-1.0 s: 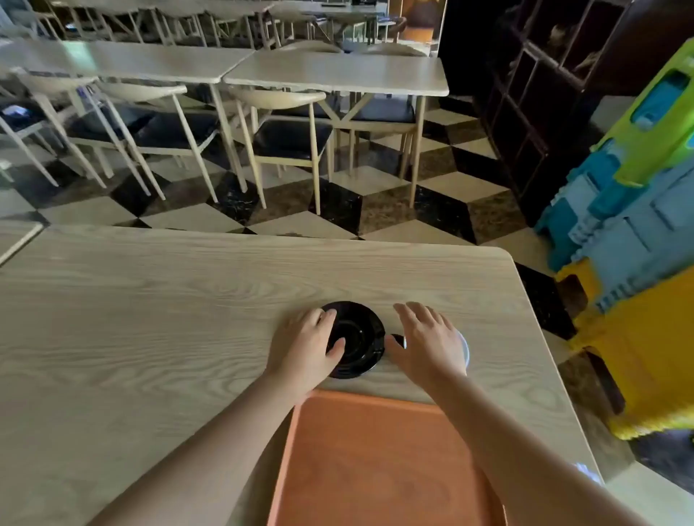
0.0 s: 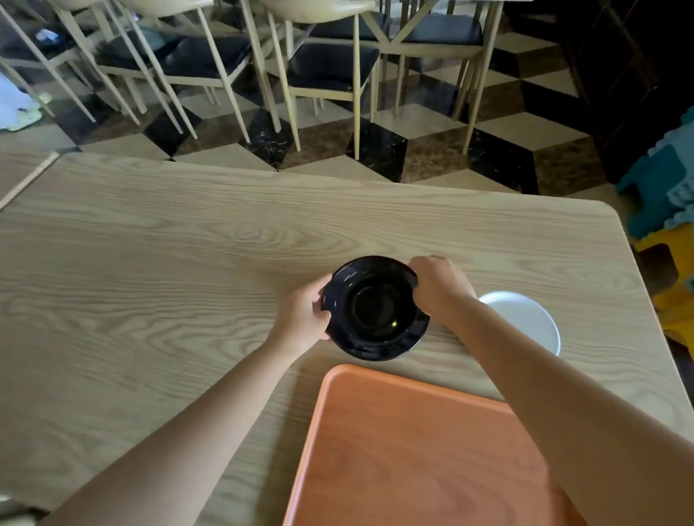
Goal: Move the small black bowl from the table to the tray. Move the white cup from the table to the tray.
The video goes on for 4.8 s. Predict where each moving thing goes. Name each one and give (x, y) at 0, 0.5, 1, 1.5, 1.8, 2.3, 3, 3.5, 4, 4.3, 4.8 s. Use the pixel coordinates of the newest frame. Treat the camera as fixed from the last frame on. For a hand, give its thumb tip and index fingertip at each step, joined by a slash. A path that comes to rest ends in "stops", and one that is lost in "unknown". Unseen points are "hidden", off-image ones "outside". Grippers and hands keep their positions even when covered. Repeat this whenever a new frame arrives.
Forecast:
small black bowl: (375, 308) (375, 389) (376, 434) stops
white cup with black handle: (516, 328) (516, 328) (516, 328) (516, 328) (516, 328) (516, 328) (546, 402) (550, 462) (545, 448) stops
left hand: (323, 310)/(331, 271) (308, 374)/(326, 346) (316, 403)/(328, 375) (316, 408)/(327, 383) (339, 384)/(344, 366) (469, 362)/(480, 316) (501, 434)/(489, 394) (509, 489)/(500, 445) (506, 476)/(494, 432) outside/(586, 516) outside
right hand: (428, 285)/(415, 278) (441, 388)/(415, 358) (445, 454)/(423, 419) (443, 456)/(426, 424) (466, 437)/(453, 412) (528, 386)/(525, 359) (581, 450)/(575, 430) (579, 513)/(577, 489) (577, 503)/(575, 471) outside/(648, 520) outside

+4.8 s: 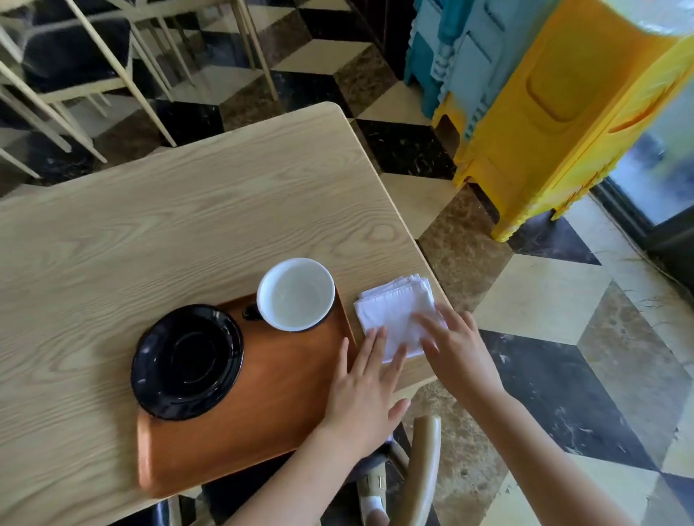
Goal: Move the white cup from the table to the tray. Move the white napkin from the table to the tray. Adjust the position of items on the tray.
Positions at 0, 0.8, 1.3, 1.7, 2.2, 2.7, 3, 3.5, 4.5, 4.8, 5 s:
small black bowl: (188, 361) (188, 361) (188, 361) (188, 361) (188, 361) (188, 361) (187, 361) (188, 387) (181, 392) stops
folded white napkin: (397, 317) (367, 336) (314, 375) (314, 386) stops
left hand: (404, 395)/(393, 346) (338, 395)/(342, 356) (289, 412)/(302, 391) (301, 434)/(306, 404) (312, 430)/(300, 382) (227, 436)/(221, 389) (174, 458)/(173, 420) (168, 496)/(171, 449) (277, 331)/(267, 292) (285, 341)/(271, 323) (279, 346)/(266, 326)
right hand: (430, 345)/(417, 322) (394, 350)/(379, 326) (345, 387)/(326, 368) (357, 399)/(339, 364) (339, 404)/(330, 368) (266, 411)/(258, 371) (241, 420)/(232, 388) (238, 447)/(227, 414) (316, 301)/(324, 261) (316, 305)/(323, 273) (310, 316)/(319, 285)

